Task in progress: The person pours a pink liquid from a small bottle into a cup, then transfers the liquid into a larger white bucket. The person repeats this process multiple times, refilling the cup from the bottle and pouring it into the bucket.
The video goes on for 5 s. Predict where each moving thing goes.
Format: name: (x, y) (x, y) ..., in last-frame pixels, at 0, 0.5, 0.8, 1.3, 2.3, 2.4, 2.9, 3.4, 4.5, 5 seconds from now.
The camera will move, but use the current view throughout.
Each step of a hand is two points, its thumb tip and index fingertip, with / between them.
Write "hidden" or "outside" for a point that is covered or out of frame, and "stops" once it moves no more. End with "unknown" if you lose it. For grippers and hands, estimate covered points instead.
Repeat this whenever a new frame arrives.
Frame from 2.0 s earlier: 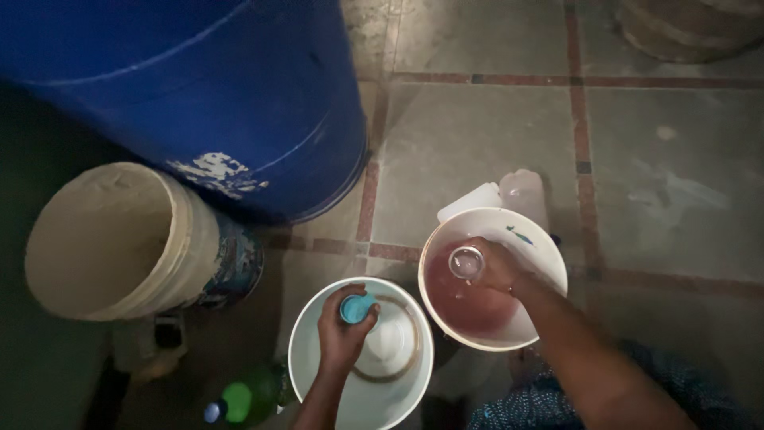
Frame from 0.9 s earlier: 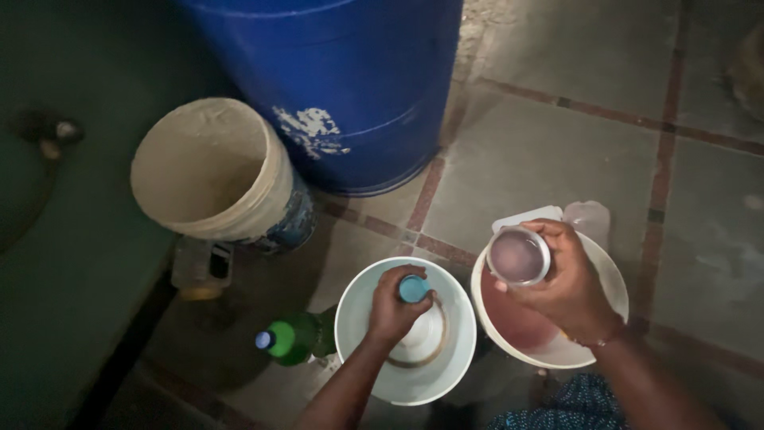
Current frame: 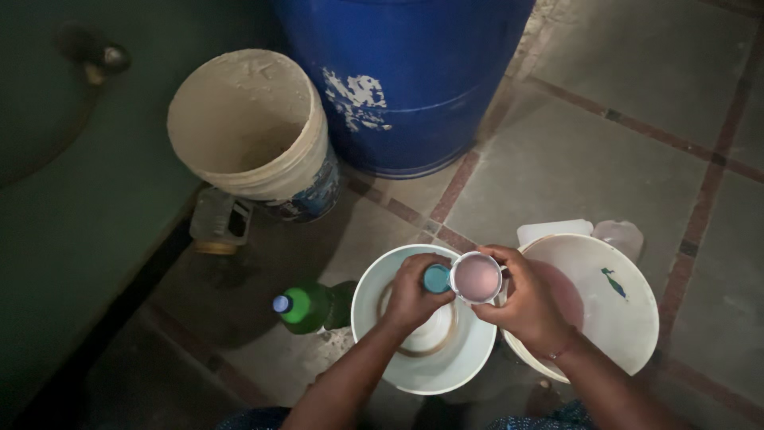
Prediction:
small steel cup: (477, 277) (476, 276) (475, 277) (478, 275) (471, 283) (468, 285) (458, 282) (553, 265) (523, 296) (534, 277)
right hand: (473, 306)/(480, 250) (472, 306)/(477, 247) (472, 307)/(472, 247) (479, 305)/(473, 242) (466, 313)/(453, 246) (463, 314)/(447, 248) (452, 311)/(440, 249) (549, 288)/(554, 244) (521, 307)/(522, 285) (525, 295)/(538, 260)

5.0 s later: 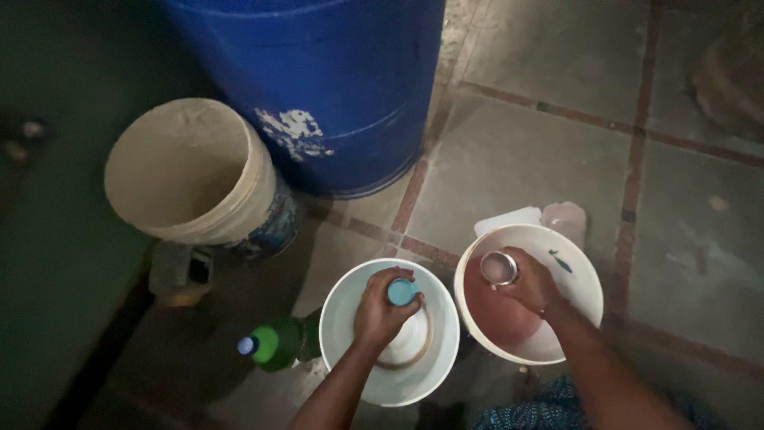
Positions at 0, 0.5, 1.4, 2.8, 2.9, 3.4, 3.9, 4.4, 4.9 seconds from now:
small steel cup: (499, 269) (545, 253) (489, 282) (445, 291) (445, 290) (442, 292) (428, 300) (418, 299) (504, 271)
left hand: (420, 299)/(408, 280) (425, 299)/(413, 279) (427, 303)/(416, 282) (421, 308)/(413, 284) (421, 310)/(412, 285) (423, 311)/(416, 287) (427, 317)/(417, 288) (429, 311)/(416, 283) (415, 305)/(405, 284)
right hand: (493, 288)/(500, 252) (530, 274)/(550, 233) (472, 309)/(496, 257) (445, 319)/(439, 260) (443, 320)/(438, 260) (444, 321)/(432, 263) (438, 323)/(412, 275) (427, 319)/(401, 276) (504, 288)/(506, 261)

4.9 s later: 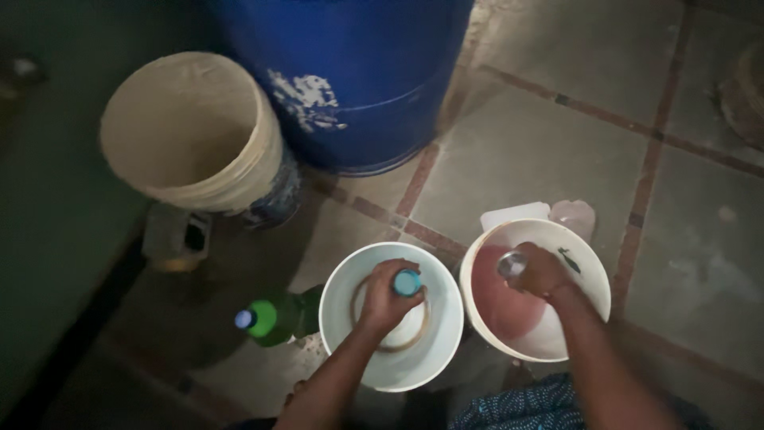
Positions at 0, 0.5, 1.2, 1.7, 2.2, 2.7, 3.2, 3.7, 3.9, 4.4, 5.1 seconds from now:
small steel cup: (512, 265) (509, 284) (498, 267) (544, 253) (575, 267) (504, 280) (470, 287) (472, 283) (472, 281) (471, 280) (442, 285)
bottle with teal neck: (407, 283) (401, 279) (406, 275) (413, 278) (416, 277) (424, 282) stops
left hand: (423, 292)/(415, 270) (417, 288)/(409, 267) (422, 285)/(413, 264) (431, 287)/(421, 267) (434, 288)/(424, 266) (442, 294)/(433, 270) (439, 297)/(430, 269) (437, 296)/(429, 269) (436, 294)/(430, 270) (438, 294)/(431, 270) (443, 293)/(431, 266)
right hand: (510, 282)/(515, 255) (503, 294)/(511, 280) (491, 281)/(497, 249) (531, 275)/(555, 233) (551, 283)/(594, 245) (487, 304)/(520, 253) (459, 310)/(475, 261) (468, 315)/(474, 256) (468, 312)/(471, 249) (474, 310)/(462, 249) (443, 310)/(426, 258)

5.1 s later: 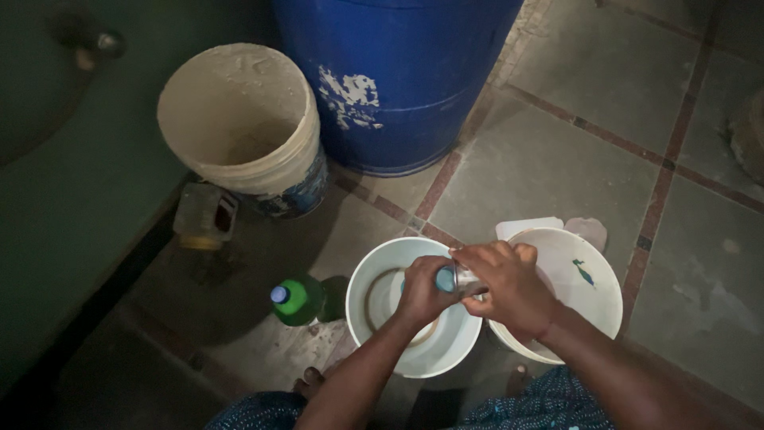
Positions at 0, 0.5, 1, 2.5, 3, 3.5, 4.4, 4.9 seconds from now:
small steel cup: (468, 279) (524, 276) (520, 292) (586, 266) (604, 277) (592, 281) (492, 279) (501, 271)
bottle with teal neck: (445, 279) (439, 279) (430, 277) (435, 274) (430, 280) (443, 282) stops
left hand: (463, 291)/(453, 265) (453, 291)/(447, 269) (443, 287)/(439, 267) (454, 284)/(444, 262) (449, 290)/(442, 269) (461, 294)/(454, 272) stops
right hand: (467, 304)/(455, 253) (519, 292)/(527, 277) (520, 299)/(524, 291) (568, 279)/(600, 246) (581, 291)/(623, 260) (567, 293)/(614, 261) (485, 305)/(507, 251) (497, 300)/(511, 240)

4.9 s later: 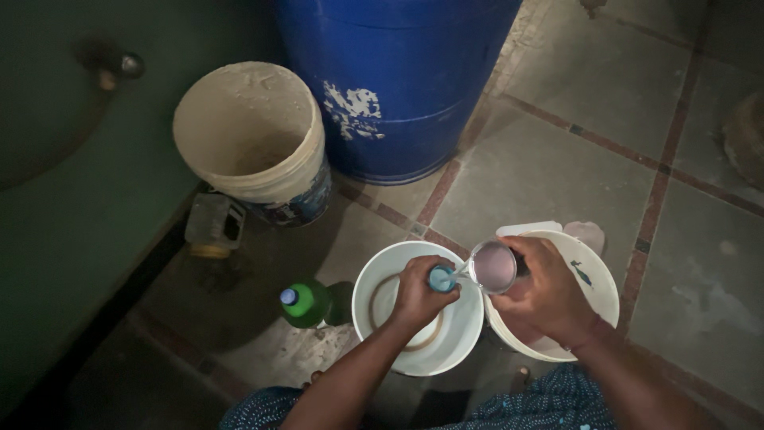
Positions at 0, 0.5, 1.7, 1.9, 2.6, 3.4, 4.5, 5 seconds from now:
small steel cup: (494, 266) (500, 260) (500, 252) (527, 272) (521, 299) (526, 278) (573, 278) (502, 285)
bottle with teal neck: (442, 279) (442, 280) (445, 278) (437, 278) (423, 276) (429, 275) (430, 283) (436, 286)
left hand: (456, 291)/(451, 268) (457, 292)/(451, 270) (458, 290)/(450, 266) (453, 289)/(446, 268) (440, 284)/(432, 267) (446, 283)/(438, 264) (449, 292)/(439, 271) (453, 299)/(445, 275)
right hand: (492, 294)/(502, 237) (501, 294)/(502, 229) (498, 282)/(500, 227) (526, 294)/(528, 260) (523, 309)/(528, 295) (518, 295)/(516, 263) (554, 294)/(582, 262) (485, 306)/(512, 267)

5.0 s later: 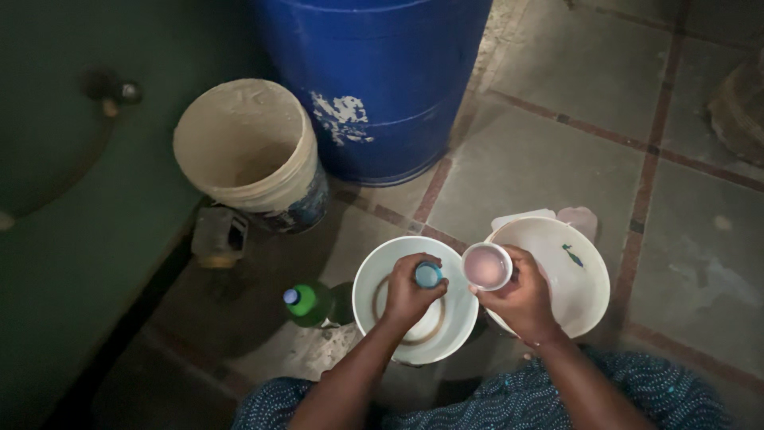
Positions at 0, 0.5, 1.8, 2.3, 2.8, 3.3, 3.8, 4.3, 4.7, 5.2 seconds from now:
small steel cup: (487, 268) (466, 266) (467, 250) (452, 262) (493, 246) (524, 274) (508, 287) (506, 266) (530, 259) (521, 260)
right hand: (472, 289)/(495, 250) (467, 291)/(477, 244) (477, 275)/(465, 225) (463, 280)/(435, 248) (488, 269)/(495, 224) (520, 289)/(532, 279) (506, 282)/(515, 275) (504, 271)/(500, 248) (519, 276)/(536, 241) (504, 281)/(531, 237)

